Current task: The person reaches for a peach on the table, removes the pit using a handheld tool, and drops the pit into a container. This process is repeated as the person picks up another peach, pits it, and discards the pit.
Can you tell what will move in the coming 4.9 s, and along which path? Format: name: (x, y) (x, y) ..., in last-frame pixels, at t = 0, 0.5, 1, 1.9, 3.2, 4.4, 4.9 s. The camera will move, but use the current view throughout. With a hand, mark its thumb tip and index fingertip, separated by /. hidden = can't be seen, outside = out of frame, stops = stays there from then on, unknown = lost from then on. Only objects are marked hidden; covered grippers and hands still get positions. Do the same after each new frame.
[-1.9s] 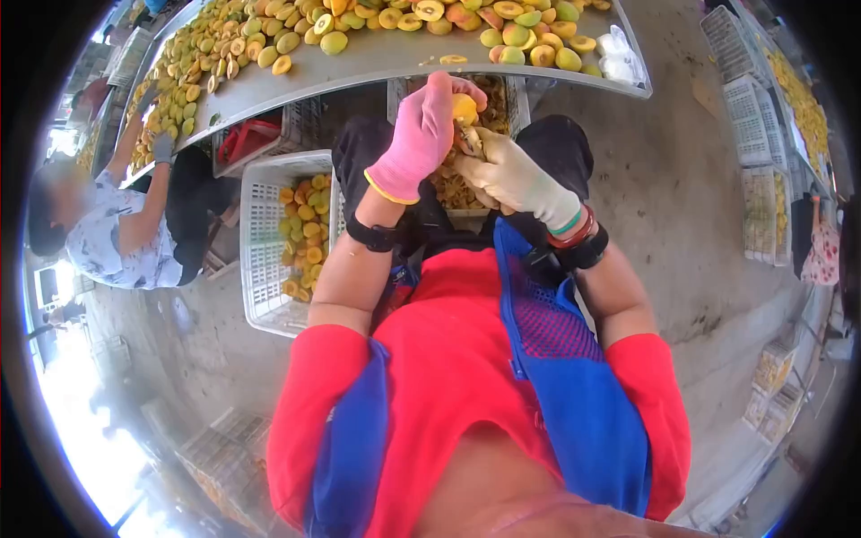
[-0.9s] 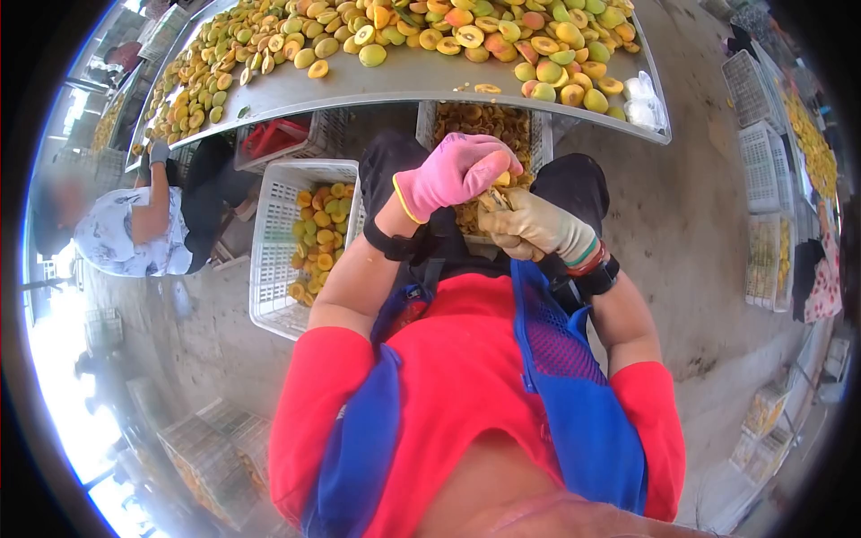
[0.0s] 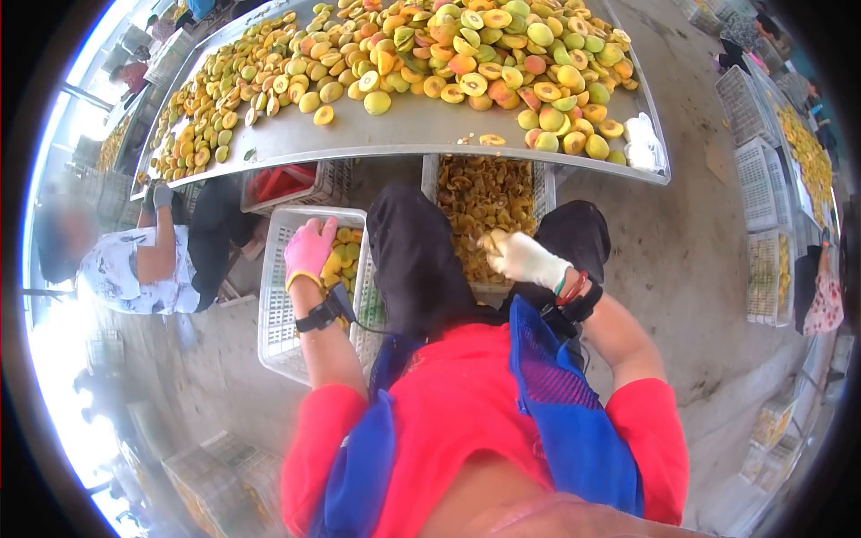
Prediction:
metal pitting tool: (492, 243) (522, 120) (524, 121) (521, 119) hidden hidden hidden
left hand: (331, 218)/(318, 221) (402, 98)/(388, 79) (440, 40)/(423, 16) (456, 108)/(447, 81) (450, 189)/(455, 173) (424, 177)/(439, 170) unknown
right hand: (489, 256)/(492, 247) (515, 126)/(517, 119) (515, 127)/(521, 121) (514, 126)/(522, 119) (319, 506)/(296, 493) unknown

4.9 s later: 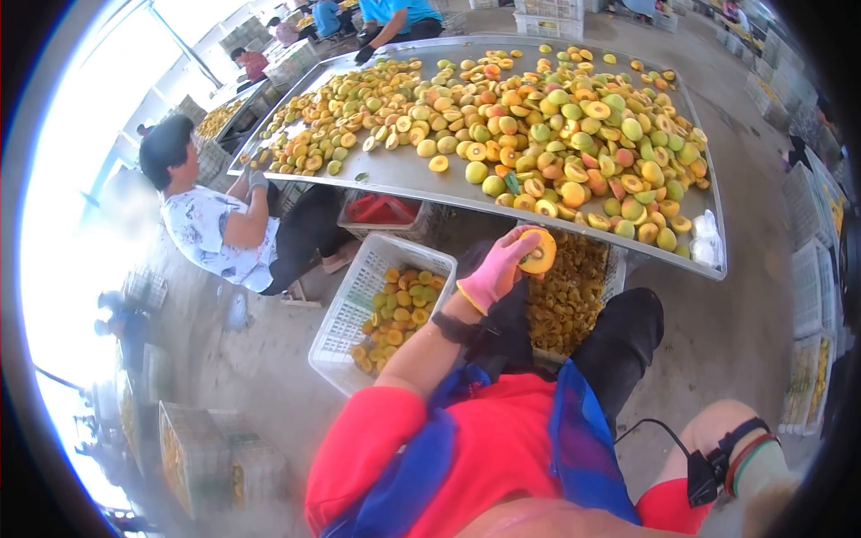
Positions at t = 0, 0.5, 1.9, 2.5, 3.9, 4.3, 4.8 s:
metal pitting tool: hidden hidden (582, 285) (577, 291) (573, 311) (568, 311) (550, 303)
peach half: hidden hidden (574, 264) (576, 269) (582, 285) (579, 286) (541, 244)

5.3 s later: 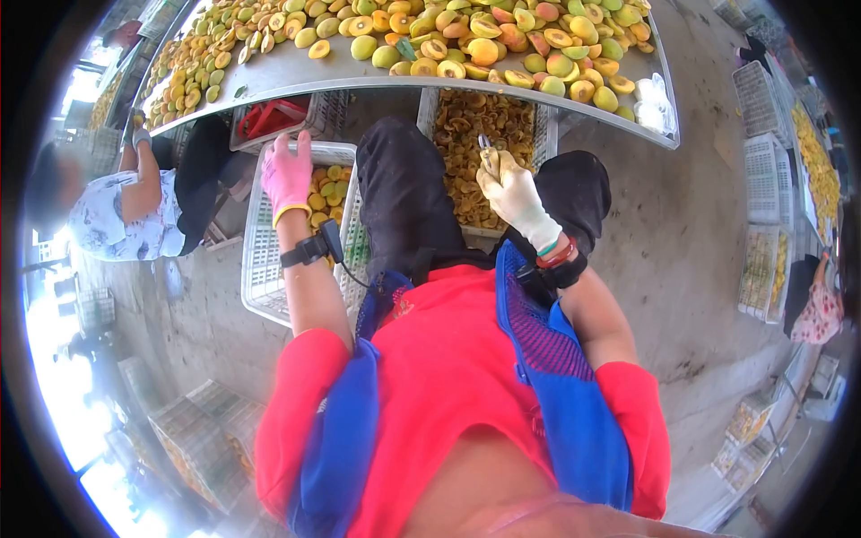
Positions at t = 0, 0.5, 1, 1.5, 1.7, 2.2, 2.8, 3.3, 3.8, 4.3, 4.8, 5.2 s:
metal pitting tool: (488, 157) (506, 167) (512, 161) (504, 152) (506, 162) (505, 177) (486, 202) (493, 177) (497, 176) (508, 164) (506, 155) (512, 166)
peach half: (424, 67) (430, 49) (457, 61) (486, 128) (495, 135) (507, 146) (503, 168) hidden hidden hidden hidden hidden
peach half: hidden hidden hidden (461, 75) (461, 75) (461, 75) (461, 75) (461, 75) (457, 67) (455, 50) (483, 128) (500, 142)
left hand: (312, 129)/(293, 131) (441, 46)/(415, 51) (463, 59)/(456, 53) (469, 99)/(506, 102) (469, 101)/(517, 114) (471, 96)/(528, 141) (496, 129)/(517, 162) (335, 114)/(325, 118) (456, 68)/(455, 50) (443, 47)/(448, 49) (479, 105)/(505, 113) (495, 119)/(514, 111)
right hand: (478, 177)/(486, 167) (498, 189)/(497, 184) (500, 184)/(500, 179) (490, 173)/(505, 165) (490, 180)/(502, 173) (487, 200)/(493, 200) (474, 225)/(479, 222) (484, 197)/(485, 193) (486, 191)/(491, 195) (494, 181)/(496, 180) (495, 176)/(501, 166) (494, 186)/(498, 183)

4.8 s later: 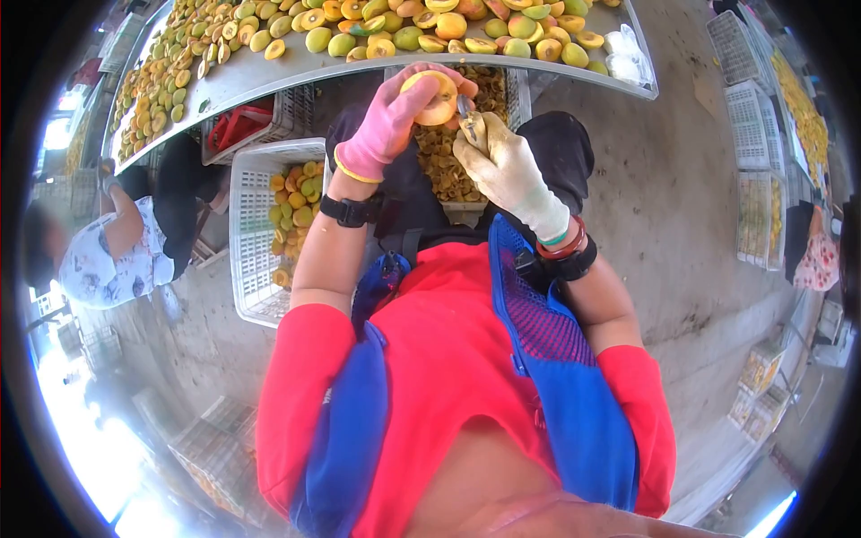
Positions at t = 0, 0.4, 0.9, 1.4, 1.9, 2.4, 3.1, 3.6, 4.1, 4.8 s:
metal pitting tool: (471, 124) (477, 134) (476, 130) (473, 138) (465, 152) (458, 141) (470, 132) (465, 123) (472, 128) (480, 136)
peach half: (430, 97) (451, 109) (468, 100) (472, 104) (471, 122) hidden hidden hidden hidden hidden
peach half: (381, 48) (381, 48) (381, 48) (381, 48) (381, 48) (381, 48) (390, 43) (406, 48) (455, 104) (471, 104)
left hand: (430, 74)/(462, 79) (448, 86)/(471, 76) (442, 85)/(468, 72) (453, 88)/(474, 82) (447, 96)/(489, 100) (277, 156)/(262, 160) (399, 45)/(384, 31) (404, 47)/(421, 46) (443, 86)/(459, 74) (461, 114)/(473, 73)
right hand: (461, 147)/(467, 135) (462, 158)/(466, 154) (458, 154)/(464, 144) (458, 159)/(463, 161) (454, 170)/(463, 185) (446, 159)/(452, 167) (457, 146)/(465, 154) (451, 142)/(456, 147) (463, 158)/(459, 153) (461, 148)/(464, 135)

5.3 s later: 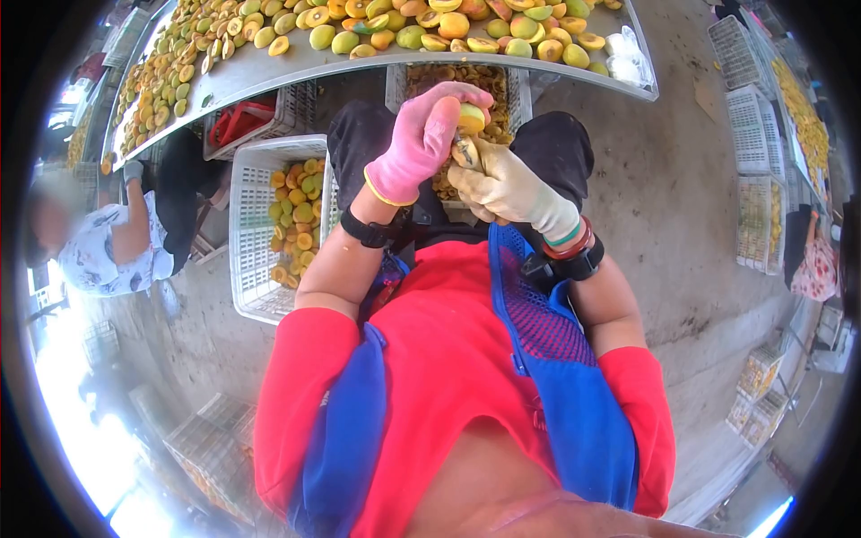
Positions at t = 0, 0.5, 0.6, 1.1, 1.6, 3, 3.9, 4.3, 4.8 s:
metal pitting tool: (465, 152) (459, 162) (458, 164) (440, 150) (453, 133) (520, 85) (469, 118) stops
peach half: (468, 118) (461, 136) (461, 138) (363, 91) hidden hidden hidden hidden hidden
peach half: hidden hidden hidden hidden hidden (488, 93) (449, 96) (457, 99) (449, 96)
green leaf: (362, 28) (362, 28) (362, 28) (362, 28) (362, 28) (443, 95) hidden hidden hidden
left hand: (451, 103)/(481, 104) (456, 113)/(475, 125) (452, 115)/(474, 125) (327, 69)/(391, 67) (316, 85)/(298, 76) (458, 115)/(445, 74) (444, 89)/(451, 77) (445, 92)/(460, 78) (435, 88)/(451, 69)
right hand: (451, 173)/(456, 173) (448, 184)/(458, 189) (448, 186)/(458, 191) (435, 173)/(440, 173) (451, 150)/(460, 141) (499, 92)/(498, 88) (461, 142)/(467, 130) (455, 147)/(461, 140) (454, 143)/(459, 132)

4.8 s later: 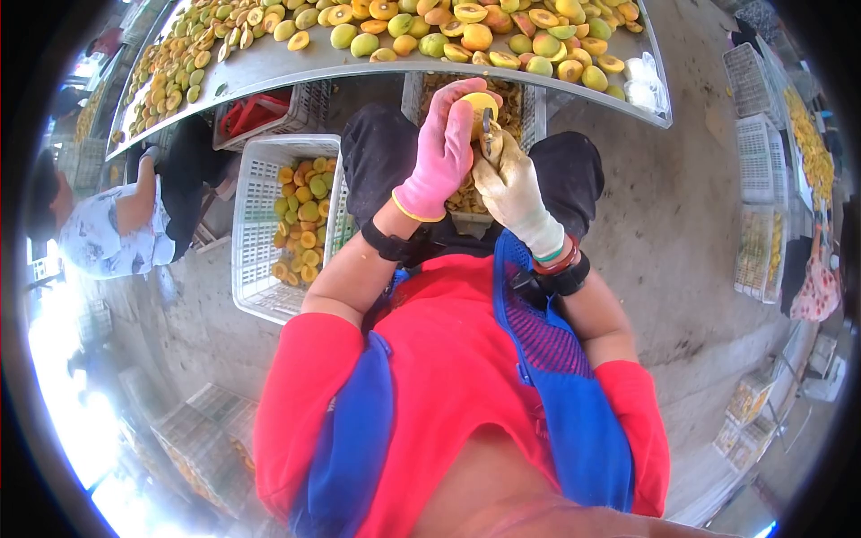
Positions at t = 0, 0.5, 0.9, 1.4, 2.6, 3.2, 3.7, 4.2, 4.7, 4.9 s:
metal pitting tool: (490, 137) (484, 161) (487, 163) (484, 147) (485, 126) (475, 134) (479, 134) (467, 140) (465, 159) (465, 169)
peach half: (476, 113) (488, 135) (350, 110) hidden hidden hidden hidden hidden hidden hidden
peach half: hidden hidden hidden hidden (467, 99) (469, 104) (461, 108) (458, 107) (464, 131) (472, 137)
left hand: (463, 104)/(480, 86) (467, 119)/(493, 109) (333, 97)/(345, 91) (393, 39)/(372, 20) (437, 73)/(474, 69) (451, 92)/(472, 80) (432, 83)/(473, 77) (421, 84)/(472, 84) (424, 92)/(491, 119) (453, 111)/(490, 130)
right hand: (475, 159)/(480, 148) (476, 179)/(482, 193) (474, 184)/(478, 189) (475, 165)/(480, 166) (477, 160)/(473, 150) (461, 161)/(469, 158) (461, 167)/(460, 158) (450, 160)/(460, 158) (455, 185)/(466, 193) (457, 196)/(465, 199)

